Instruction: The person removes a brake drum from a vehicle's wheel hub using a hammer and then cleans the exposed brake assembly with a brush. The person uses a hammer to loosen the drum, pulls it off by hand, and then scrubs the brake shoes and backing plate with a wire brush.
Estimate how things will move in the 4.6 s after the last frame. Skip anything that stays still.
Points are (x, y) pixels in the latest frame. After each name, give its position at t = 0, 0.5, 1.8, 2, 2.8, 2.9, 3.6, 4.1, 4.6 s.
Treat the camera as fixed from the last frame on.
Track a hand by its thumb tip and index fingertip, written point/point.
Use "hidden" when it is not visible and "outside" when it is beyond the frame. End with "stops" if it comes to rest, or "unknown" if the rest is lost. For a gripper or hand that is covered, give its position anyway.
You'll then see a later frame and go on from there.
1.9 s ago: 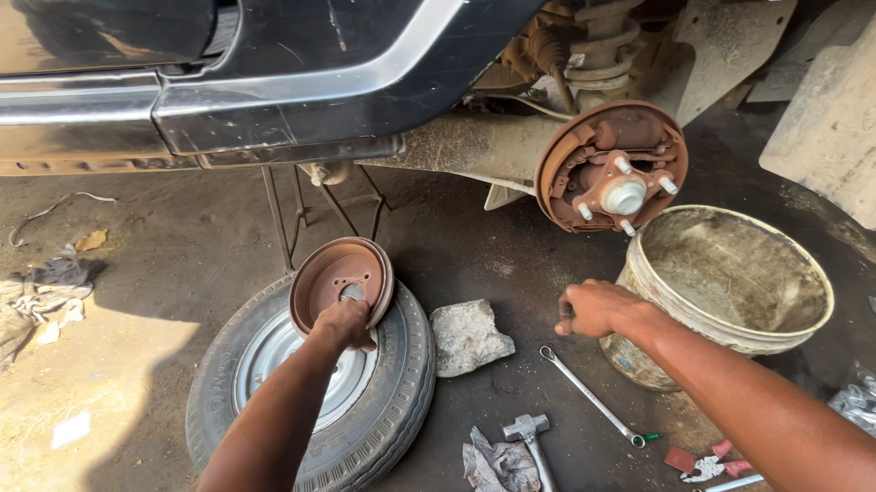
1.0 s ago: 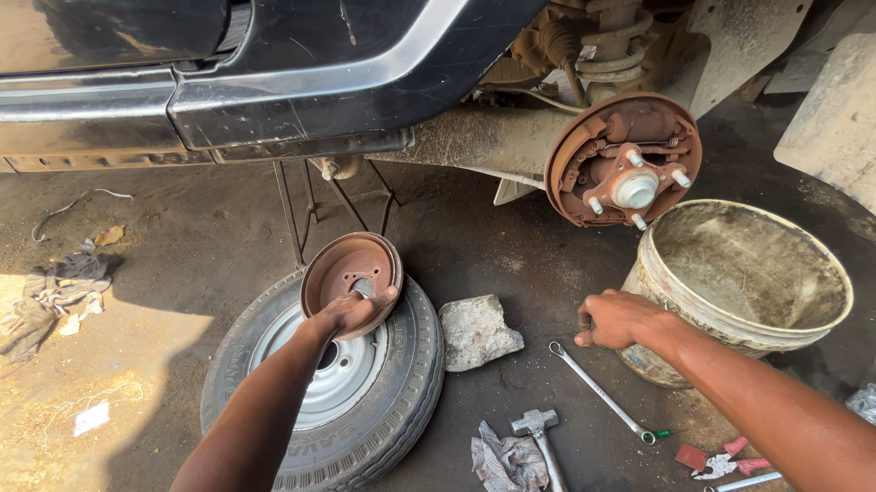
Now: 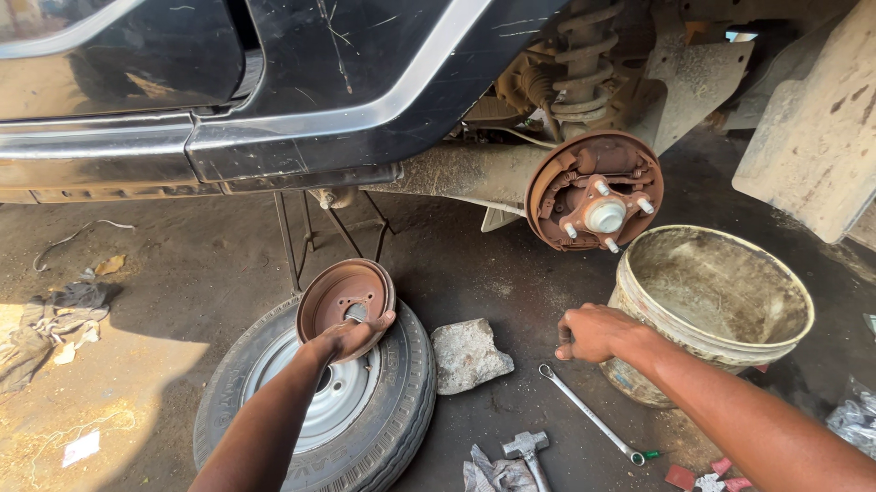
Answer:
small red sandpaper piece with green backing: (564, 333) (570, 342) (639, 315) (643, 313) hidden hidden (798, 425) (773, 412) hidden
left hand: (392, 319)/(371, 328) (398, 321)/(373, 329) (518, 284)/(522, 287) (537, 294)/(557, 286) (581, 317)/(581, 308) (600, 322)/(596, 310) (667, 427)/(653, 409) (659, 438)/(647, 423) (627, 422)/(618, 405)
right hand: (560, 358)/(570, 347) (565, 366)/(575, 354) (633, 345)/(642, 332) (635, 337)/(644, 325) (655, 355)/(679, 358) (663, 364)/(680, 350) (799, 434)/(803, 441) (781, 424)/(791, 418) (755, 415)/(759, 408)

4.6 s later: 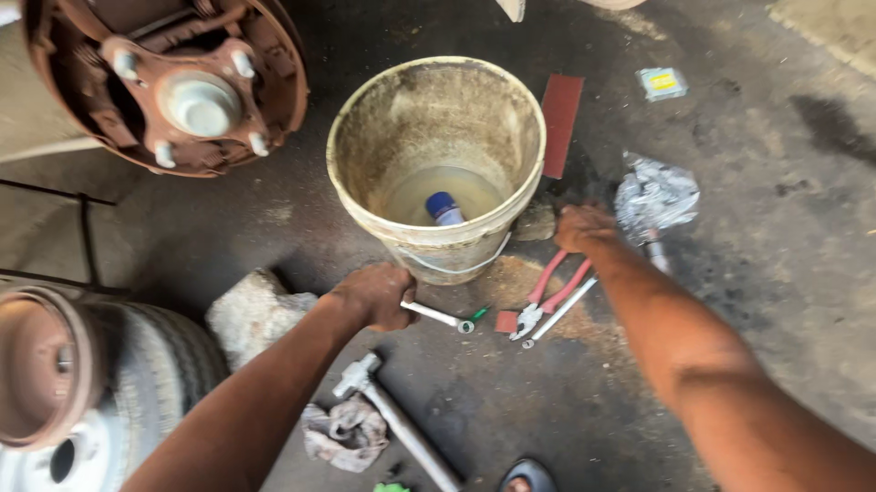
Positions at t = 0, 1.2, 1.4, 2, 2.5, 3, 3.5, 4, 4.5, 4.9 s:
small red sandpaper piece with green backing: hidden (346, 65) (288, 17) (223, 7) (240, 12) (245, 7) (197, 6) (195, 2) (235, 6) hidden
left hand: (411, 320)/(406, 303) (99, 105)/(82, 90) (31, 43)/(11, 40) (79, 46)/(88, 27) (95, 64)/(97, 39) (123, 93)/(82, 23) (125, 93)/(95, 35) (117, 92)/(78, 18) (150, 112)/(87, 45) (138, 112)/(54, 25)
right hand: (559, 230)/(563, 220) (342, 74)/(353, 66) (295, 37)/(297, 12) (251, 37)/outside (290, 60)/(258, 16) (290, 47)/outside (267, 48)/(217, 1) (262, 39)/outside (281, 66)/(249, 5) (288, 46)/(273, 29)

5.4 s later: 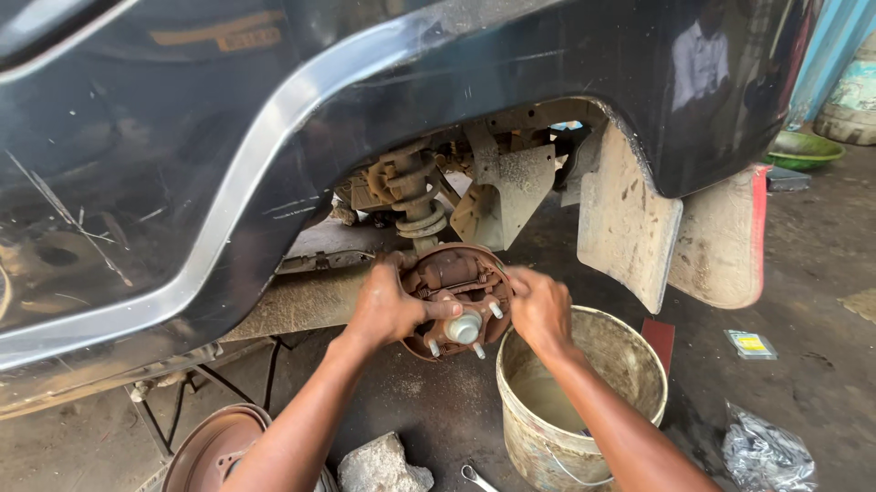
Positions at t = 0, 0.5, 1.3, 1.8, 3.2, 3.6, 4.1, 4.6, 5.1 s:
small red sandpaper piece with green backing: hidden hidden (482, 256) (467, 254) hidden hidden (513, 297) (487, 260) (514, 311)
right hand: (518, 285)/(498, 258) (514, 279)/(498, 259) (513, 292)/(492, 261) (510, 282)/(488, 257) (514, 275)/(502, 255) (512, 274)/(496, 252) (513, 284)/(506, 267) (511, 279)/(499, 262) (520, 294)/(511, 282)

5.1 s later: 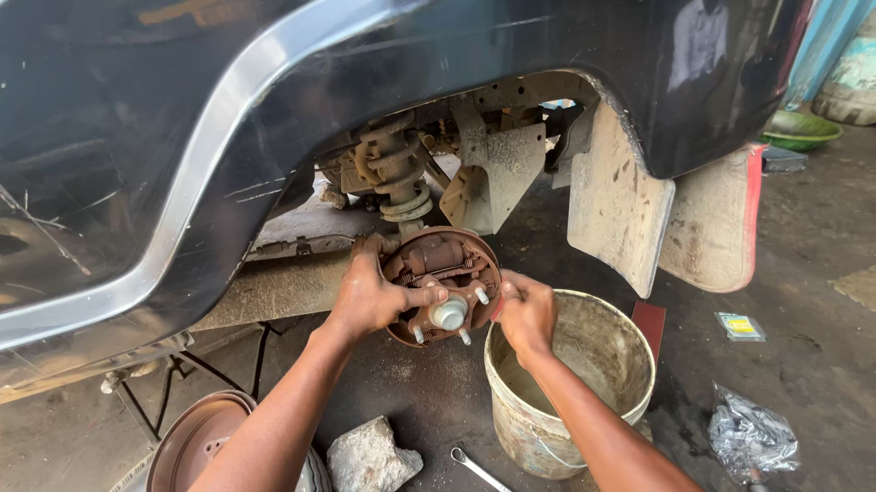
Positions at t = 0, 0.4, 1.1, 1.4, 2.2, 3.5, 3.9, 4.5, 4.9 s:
small red sandpaper piece with green backing: (502, 297) (495, 310) (496, 306) (493, 312) (491, 315) (492, 320) (507, 279) (497, 306) (506, 285)
left hand: (444, 297)/(397, 242) (443, 290)/(399, 240) (445, 295)/(389, 233) (446, 295)/(386, 227) (444, 298)/(388, 229) (449, 303)/(392, 230) (447, 301)/(399, 232) (445, 296)/(396, 231) (427, 283)/(387, 218)
right hand: (509, 279)/(500, 267) (508, 294)/(504, 286) (513, 290)/(513, 278) (506, 291)/(506, 282) (507, 292)/(506, 285) (507, 301)/(502, 292) (512, 283)/(506, 280) (512, 275)/(504, 267) (511, 282)/(505, 275)

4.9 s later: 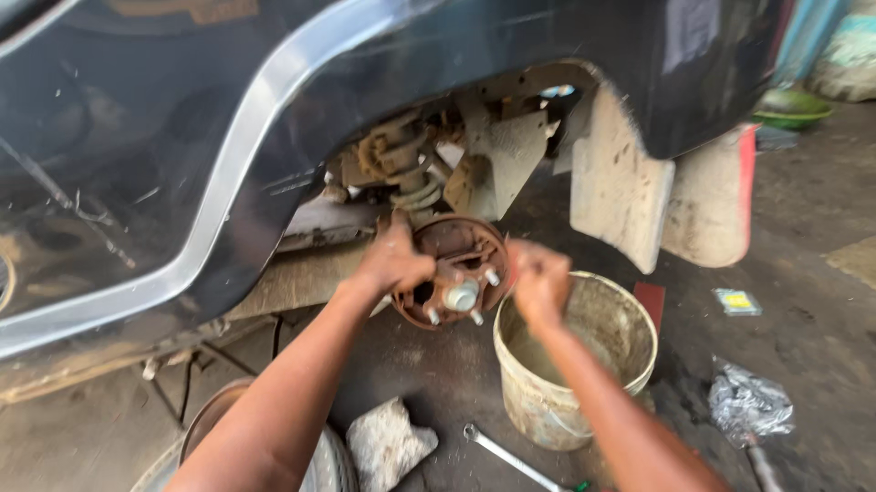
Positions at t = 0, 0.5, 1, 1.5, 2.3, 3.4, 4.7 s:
small red sandpaper piece with green backing: (512, 264) (511, 256) (507, 276) (482, 249) (494, 232) (499, 243) (507, 253)
left hand: (437, 265)/(395, 205) (445, 265)/(392, 204) (451, 279)/(399, 202) (461, 281)/(396, 204) stops
right hand: (517, 261)/(510, 255) (518, 255)/(510, 252) (516, 252)/(510, 243) (506, 236)/(486, 234) (488, 239)/(492, 227) (509, 250)/(500, 230) (509, 251)/(494, 226)

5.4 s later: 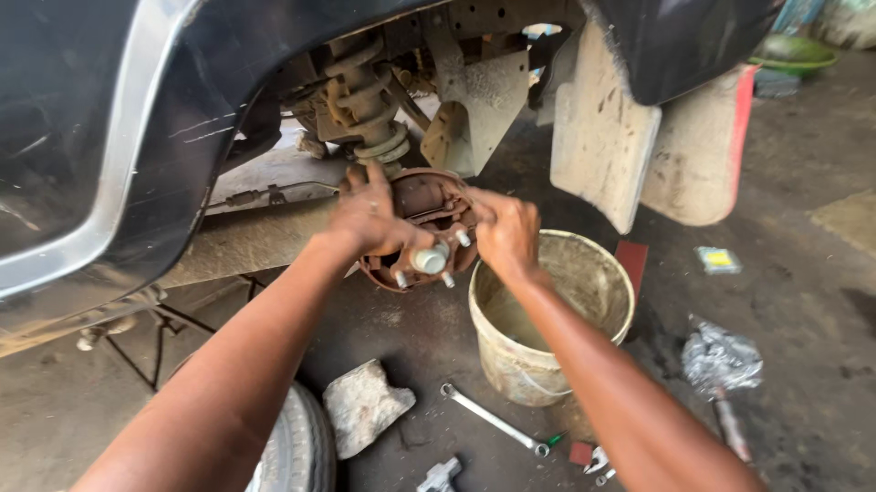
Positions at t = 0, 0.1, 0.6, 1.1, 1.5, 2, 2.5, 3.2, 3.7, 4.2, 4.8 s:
small red sandpaper piece with green backing: (468, 200) (473, 208) (481, 219) (470, 268) (485, 233) (481, 243) (483, 245) (484, 253) (484, 244) (498, 234) (472, 286)
right hand: (489, 212)/(471, 189) (486, 212)/(470, 190) (480, 205)/(475, 192) (489, 243)/(482, 244) (492, 234)/(497, 233) (487, 230)/(480, 231) (492, 227)/(485, 218) (487, 246)/(480, 236) (494, 227)/(486, 214) (500, 236)/(493, 236) (494, 262)/(489, 257)

